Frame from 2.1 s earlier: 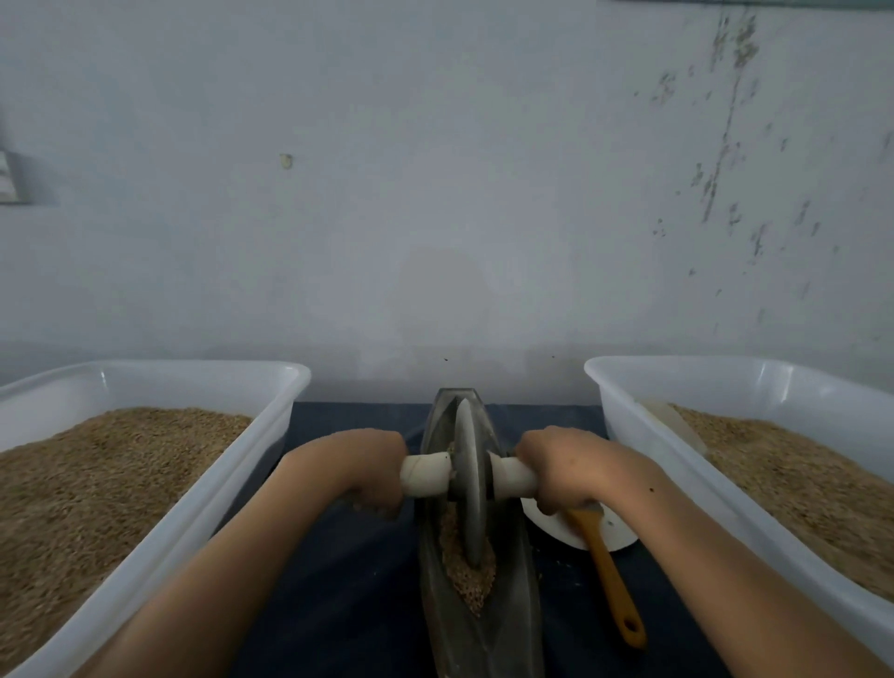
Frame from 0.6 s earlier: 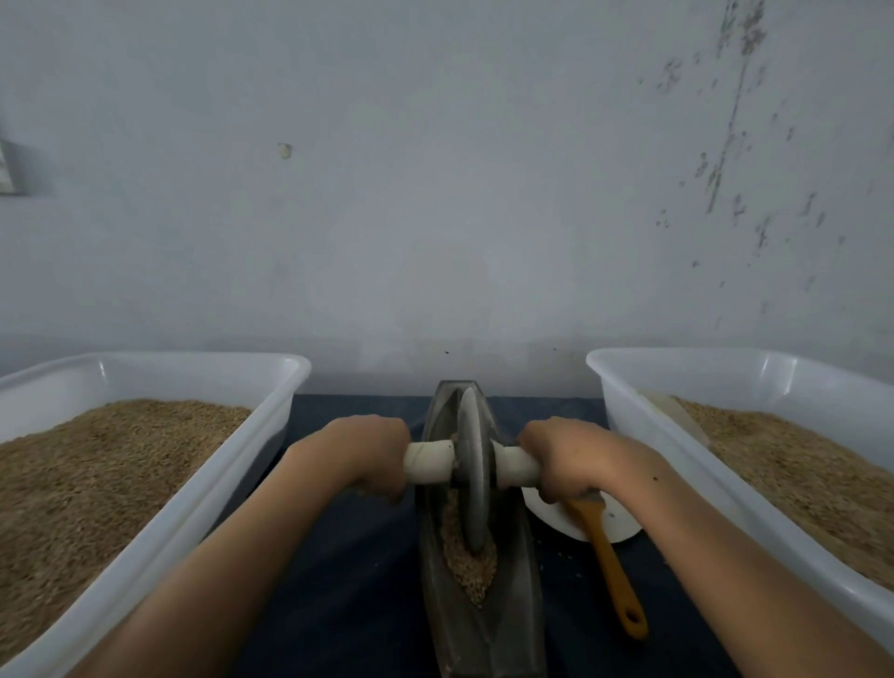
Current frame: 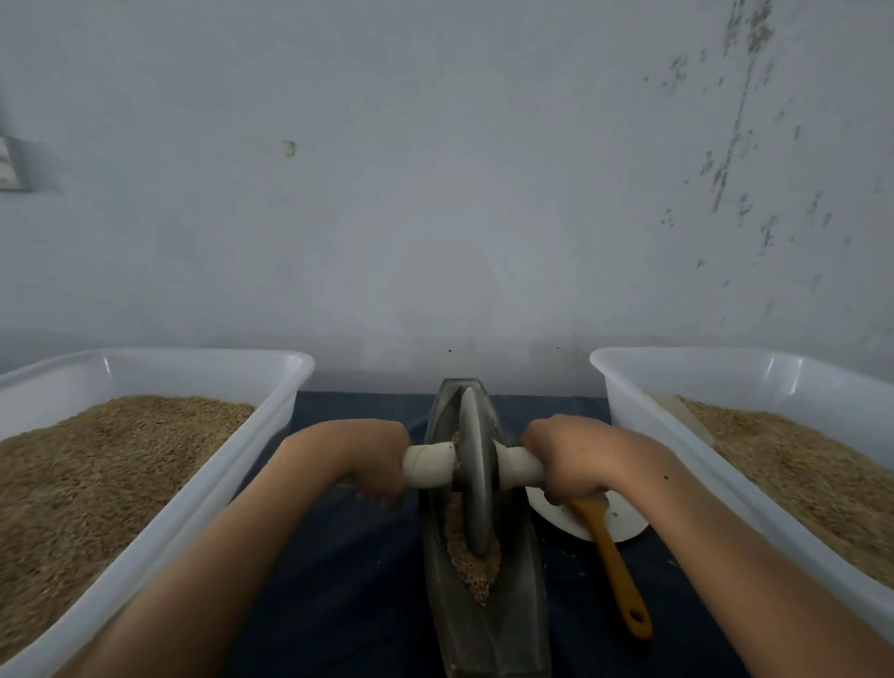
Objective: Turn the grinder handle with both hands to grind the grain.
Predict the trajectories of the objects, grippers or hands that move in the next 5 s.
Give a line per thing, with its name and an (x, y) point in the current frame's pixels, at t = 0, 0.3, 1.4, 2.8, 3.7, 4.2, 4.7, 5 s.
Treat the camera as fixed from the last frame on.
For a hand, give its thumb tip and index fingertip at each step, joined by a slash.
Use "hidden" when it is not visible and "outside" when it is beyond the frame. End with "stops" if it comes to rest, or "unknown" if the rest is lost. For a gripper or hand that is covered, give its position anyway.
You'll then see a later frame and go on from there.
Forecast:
metal grinding wheel with white-wrapped handles: (476, 466) (471, 442) (474, 452) (471, 442) (476, 466) (471, 438) (473, 452) (475, 438)
left hand: (393, 504)/(392, 482) (404, 447)/(406, 425) (399, 477)/(401, 445) (402, 450)/(402, 426) (394, 504)/(392, 490) (409, 436)/(410, 417) (401, 474)/(400, 443) (415, 431)/(414, 413)
right hand: (548, 486)/(531, 467) (537, 457)/(520, 433) (537, 463)/(522, 447) (535, 454)/(519, 434) (548, 484)/(531, 469) (535, 454)/(519, 428) (539, 461)/(522, 445) (536, 446)/(520, 430)

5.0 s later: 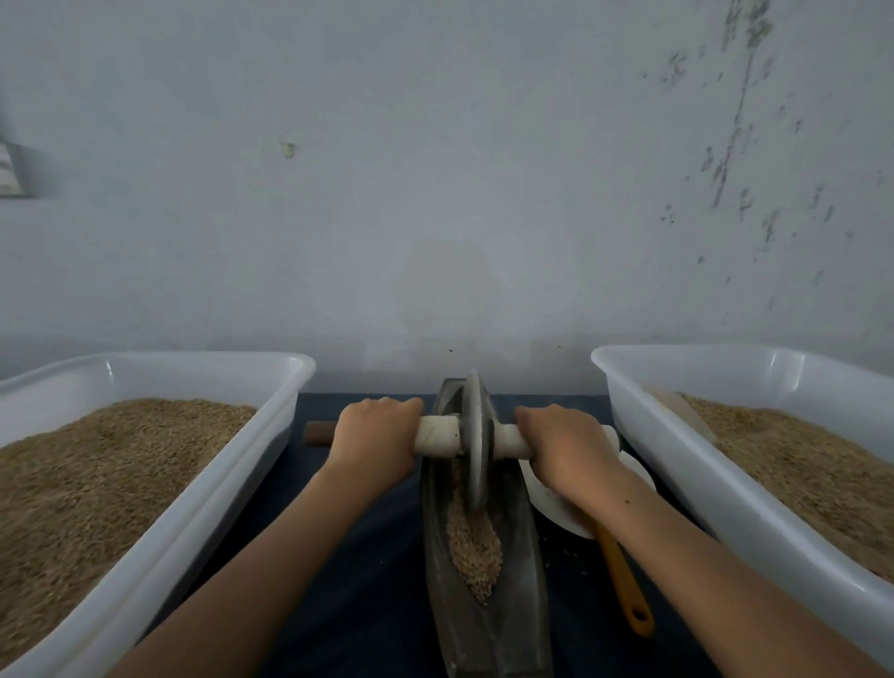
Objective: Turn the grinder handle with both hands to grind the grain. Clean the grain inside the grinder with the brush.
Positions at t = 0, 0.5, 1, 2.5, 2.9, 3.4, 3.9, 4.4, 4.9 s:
metal grinding wheel with white-wrapped handles: (476, 438) (472, 454) (470, 448) (431, 387) (409, 381) (410, 386) (405, 391) (422, 397) (443, 412)
orange-handled brush: (615, 559) (615, 559) (611, 549) (491, 429) (514, 392) (484, 412) (515, 392) (593, 379) (592, 532)
left hand: (416, 432)/(415, 414) (410, 464)/(409, 441) (413, 460)/(408, 454) (390, 424)/(382, 412) (377, 427)/(368, 401) (380, 429)/(367, 407) (377, 433)/(362, 416) (387, 435)/(375, 419) (406, 445)/(393, 430)
right hand: (537, 445)/(521, 430) (528, 472)/(512, 439) (588, 502)/(563, 495) (474, 416)/(485, 447) (506, 379)/(502, 399) (478, 406)/(485, 434) (509, 383)/(501, 401) (593, 365)/(579, 388) (631, 581)/(586, 528)

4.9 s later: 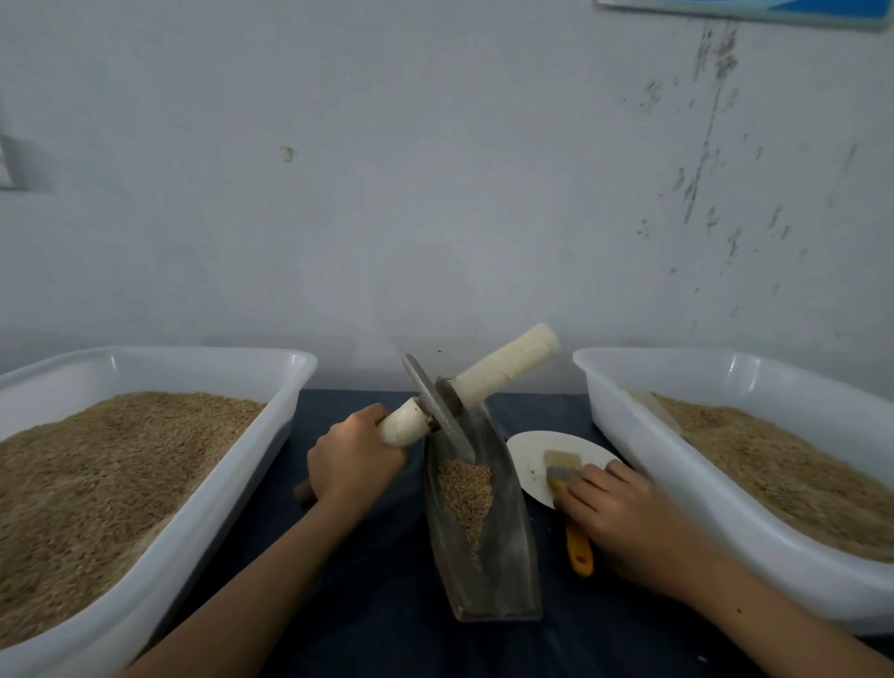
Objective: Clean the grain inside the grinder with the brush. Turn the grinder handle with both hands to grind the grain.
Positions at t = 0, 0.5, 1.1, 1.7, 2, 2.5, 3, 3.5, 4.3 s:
metal grinding wheel with white-wrapped handles: (440, 405) (451, 402) (463, 440) (466, 423) (463, 447) (473, 430) (467, 441) (464, 446) (472, 452)
left hand: (405, 436)/(394, 422) (400, 424)/(398, 410) (414, 448)/(413, 437) (410, 427)/(411, 415) (400, 475)/(409, 445) (421, 425)/(416, 411) (405, 454)/(411, 433) (401, 474)/(406, 446) (394, 475)/(401, 447)
right hand: (606, 556)/(567, 509) (540, 407)/(504, 361) (529, 438)/(507, 408) (512, 430)/(495, 397) (520, 456)/(499, 442) (502, 428)/(501, 420) (521, 455)/(510, 443) (523, 459)/(512, 445) (539, 470)/(508, 448)

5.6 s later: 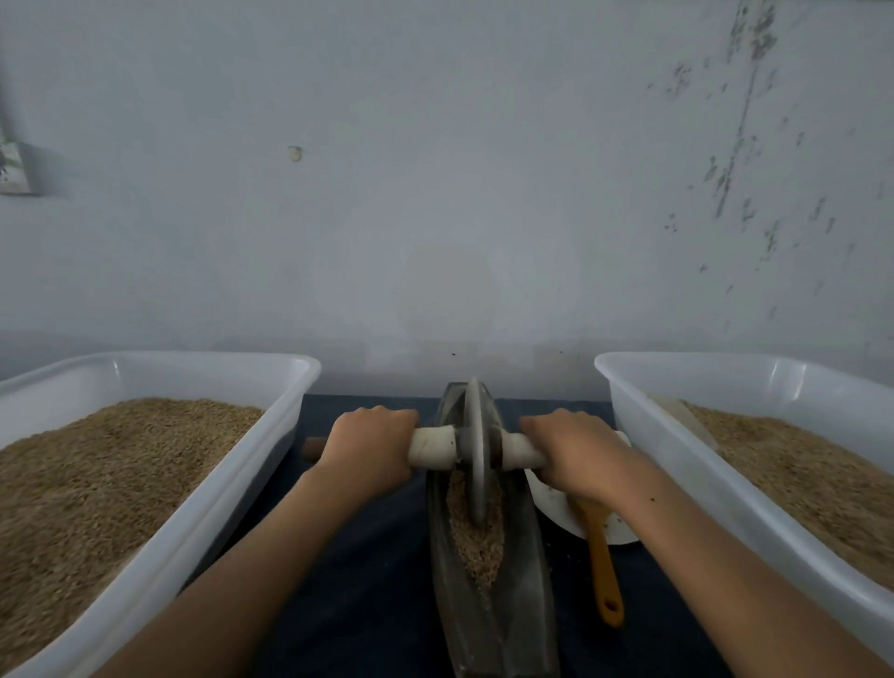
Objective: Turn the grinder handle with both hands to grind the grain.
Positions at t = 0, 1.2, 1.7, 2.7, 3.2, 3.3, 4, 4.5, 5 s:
metal grinding wheel with white-wrapped handles: (478, 447) (482, 450) (489, 468) (478, 445) (484, 463) (483, 454) (481, 457) (485, 464) (480, 446)
left hand: (410, 450)/(411, 427) (413, 452)/(409, 432) (416, 487)/(413, 454) (419, 448)/(418, 430) (410, 477)/(414, 449) (416, 456)/(417, 433) (415, 464)/(416, 438) (409, 492)/(412, 454) (413, 445)/(412, 425)
right hand: (535, 460)/(523, 441) (537, 455)/(518, 447) (549, 496)/(530, 476) (531, 444)/(516, 435) (544, 483)/(524, 462) (539, 465)/(517, 451) (540, 469)/(524, 456) (546, 485)/(534, 470) (535, 447)/(518, 437)

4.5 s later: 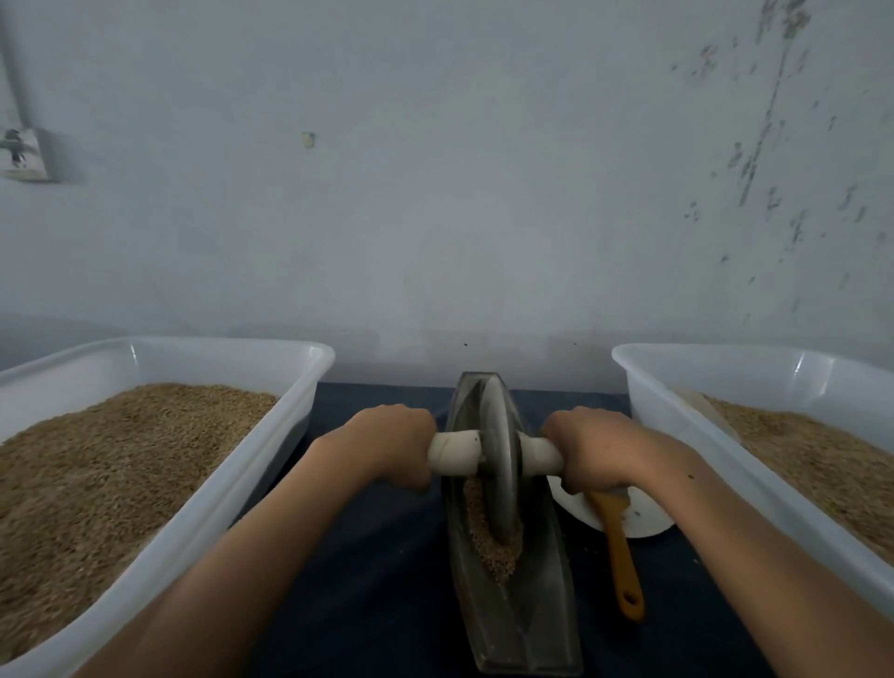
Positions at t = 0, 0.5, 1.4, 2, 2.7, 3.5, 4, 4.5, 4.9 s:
metal grinding wheel with white-wrapped handles: (500, 454) (495, 436) (498, 450) (490, 437) (497, 441) (494, 452) (495, 434) (497, 440) (491, 455)
left hand: (424, 481)/(426, 442) (427, 434)/(426, 413) (423, 472)/(425, 436) (423, 444)/(426, 421) (424, 438)/(429, 417) (419, 474)/(423, 440) (431, 428)/(432, 410) (427, 441)/(428, 419) (415, 487)/(424, 449)
right hand: (563, 476)/(550, 461) (551, 437)/(534, 427) (561, 466)/(541, 449) (551, 440)/(533, 424) (555, 447)/(537, 434) (559, 457)/(542, 443) (546, 429)/(535, 422) (555, 441)/(539, 435) (558, 455)/(543, 444)

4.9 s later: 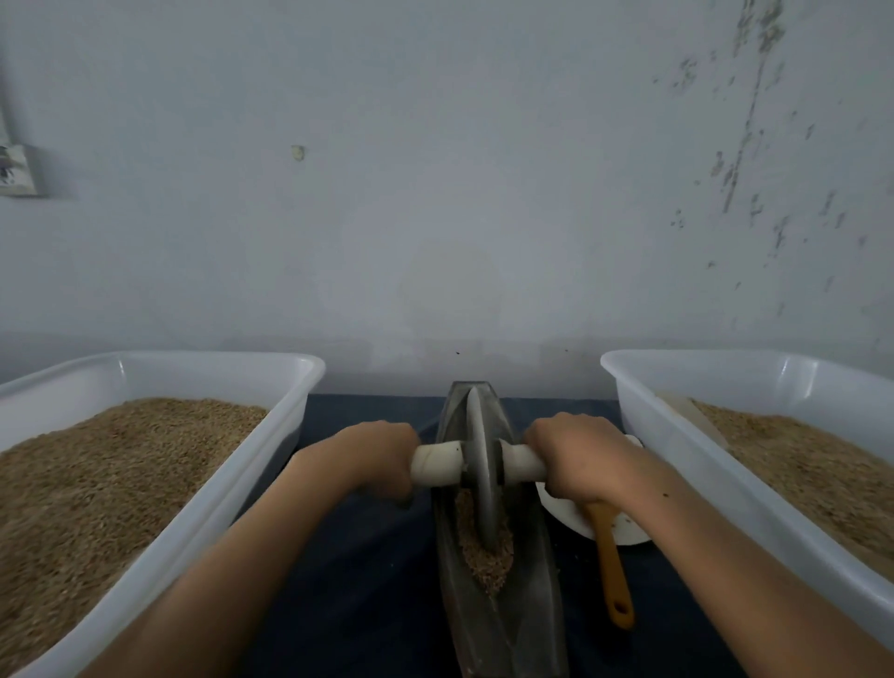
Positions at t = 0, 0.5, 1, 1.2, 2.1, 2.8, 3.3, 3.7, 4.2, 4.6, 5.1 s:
metal grinding wheel with white-wrapped handles: (482, 464) (486, 445) (487, 442) (487, 449) (490, 467) (488, 464) (485, 449) (484, 445) (487, 467) (488, 442) (486, 450)
left hand: (405, 498)/(415, 460) (418, 448)/(419, 426) (415, 443)/(416, 422) (418, 450)/(418, 428) (409, 500)/(413, 463) (409, 499)/(412, 462) (416, 455)/(417, 432) (413, 449)/(414, 427) (406, 504)/(414, 463) (418, 436)/(421, 416) (418, 453)/(418, 431)
right hand: (548, 463)/(533, 453) (537, 440)/(524, 431) (538, 438)/(525, 430) (540, 445)/(525, 433) (552, 477)/(533, 465) (551, 478)/(534, 462) (541, 451)/(524, 440) (536, 440)/(521, 432) (550, 477)/(532, 461) (536, 443)/(524, 433) (543, 456)/(527, 442)

